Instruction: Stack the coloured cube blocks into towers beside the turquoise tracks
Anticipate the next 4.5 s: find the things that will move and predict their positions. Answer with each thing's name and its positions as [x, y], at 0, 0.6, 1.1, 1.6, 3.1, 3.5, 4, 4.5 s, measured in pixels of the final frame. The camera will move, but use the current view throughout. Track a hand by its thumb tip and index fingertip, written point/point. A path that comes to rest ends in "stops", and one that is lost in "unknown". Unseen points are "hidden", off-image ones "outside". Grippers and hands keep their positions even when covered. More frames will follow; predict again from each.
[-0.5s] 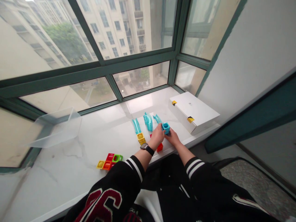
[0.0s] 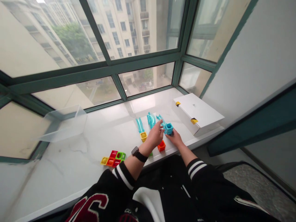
red cube block: [113, 154] [113, 154] [113, 154] [117, 154] [115, 156] [122, 149] [123, 149] [121, 154]
left hand: [164, 129]/[163, 120] [102, 166]/[100, 160] [113, 158]/[113, 151] [117, 151]/[119, 150] [110, 152]/[113, 152] [121, 148]/[123, 144] [120, 150]/[121, 146] [124, 153]/[126, 148]
right hand: [166, 134]/[168, 131] [167, 135]/[170, 131] [186, 140]/[187, 135] [126, 167]/[121, 158] [119, 160]/[119, 149] [124, 150]/[121, 143] [126, 153]/[123, 141] [131, 156]/[124, 148]

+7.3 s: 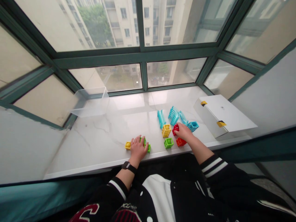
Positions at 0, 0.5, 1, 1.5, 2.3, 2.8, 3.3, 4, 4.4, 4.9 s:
left hand: [147, 143]/[146, 137] [147, 143]/[145, 137] [147, 142]/[145, 137] [147, 142]/[145, 137] [147, 142]/[145, 137] [136, 144]/[136, 138] [135, 150]/[135, 142] [140, 151]/[142, 146] [140, 151]/[142, 149] [139, 150]/[142, 150]
right hand: [176, 130]/[176, 124] [176, 133]/[176, 127] [175, 134]/[175, 128] [176, 134]/[174, 129] [176, 129]/[176, 124] [156, 147]/[152, 144] [148, 159]/[142, 150] [149, 158]/[144, 149] [150, 158]/[144, 149] [151, 158]/[146, 148]

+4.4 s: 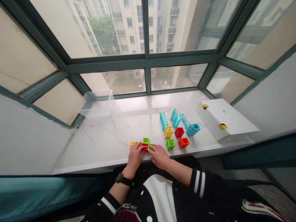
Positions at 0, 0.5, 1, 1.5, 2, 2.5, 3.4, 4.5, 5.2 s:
red cube block: [144, 147] [145, 149] [145, 149] [145, 149] [145, 149] [145, 149] [151, 145] [155, 148] [165, 142]
green cube block: [151, 147] [152, 146] [152, 143] [152, 143] [152, 142] stops
left hand: [143, 151]/[145, 149] [141, 151]/[144, 150] [144, 153]/[144, 151] [146, 153]/[146, 151] [145, 152]/[145, 152] [140, 154]/[145, 146] [141, 153]/[145, 145] [156, 153]/[154, 146] [159, 154]/[158, 141]
right hand: [152, 159]/[146, 150] [153, 158]/[148, 149] [153, 156]/[148, 146] [153, 156]/[147, 146] [148, 158]/[147, 145] [147, 154]/[147, 147] [152, 149]/[152, 145] [156, 153]/[152, 141] [164, 149]/[163, 135]

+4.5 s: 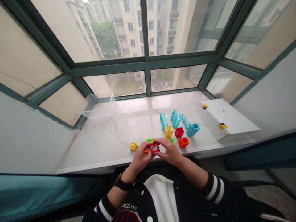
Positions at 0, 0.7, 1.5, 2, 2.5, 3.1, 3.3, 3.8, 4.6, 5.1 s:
red cube block: [154, 147] [165, 142] [185, 130] [181, 129] stops
left hand: [156, 152]/[154, 146] [159, 153]/[158, 140] [146, 151]/[151, 143] stops
right hand: [156, 152]/[152, 140] [164, 149]/[162, 135] [182, 132]/[185, 124] [179, 131]/[181, 123] [178, 133]/[181, 124] [179, 133]/[181, 124] [179, 133]/[182, 124] [180, 135]/[184, 123] [154, 146]/[150, 140] [155, 146]/[154, 140]

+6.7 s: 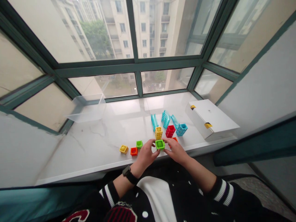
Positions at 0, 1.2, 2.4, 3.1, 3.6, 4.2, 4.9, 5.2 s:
orange cube block: [134, 151] [134, 151] [134, 151] [135, 152] [134, 151] [151, 139] [156, 145] [161, 145]
left hand: [159, 149]/[157, 142] [159, 148]/[159, 141] [132, 154]/[132, 145] [132, 153]/[139, 148] [132, 155]/[137, 146] [153, 145]/[149, 137] [157, 151]/[154, 139] [161, 151]/[159, 139]
right hand: [164, 149]/[161, 139] [165, 145]/[162, 138] [169, 145]/[167, 134] [183, 145]/[179, 139] [179, 142]/[175, 137] [153, 148]/[155, 133] [155, 153]/[155, 140] [157, 152]/[161, 139]

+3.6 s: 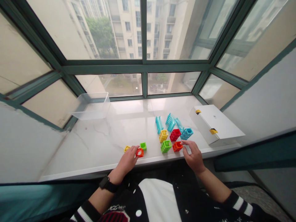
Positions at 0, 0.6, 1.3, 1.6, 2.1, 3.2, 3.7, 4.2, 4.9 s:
orange cube block: [139, 153] [160, 143] [164, 149] [170, 149] [184, 143] [181, 143] stops
yellow cube block: [127, 149] [127, 149] [127, 149] [127, 149] hidden [128, 149] [128, 149] [123, 151] [133, 138]
left hand: [137, 156]/[141, 147] [161, 148]/[157, 140] [164, 154]/[161, 142] [168, 155]/[166, 142] [137, 147]/[136, 145] [128, 152]/[126, 145] [130, 151]/[128, 146] [124, 150]/[121, 148] [132, 141]/[130, 135]
right hand: [185, 147]/[181, 141] [160, 151]/[162, 136] [161, 156]/[162, 143] [164, 155]/[167, 142] [179, 146]/[184, 139] [176, 147]/[179, 140] [176, 147]/[179, 140] [186, 154]/[186, 143] [185, 136]/[179, 131]

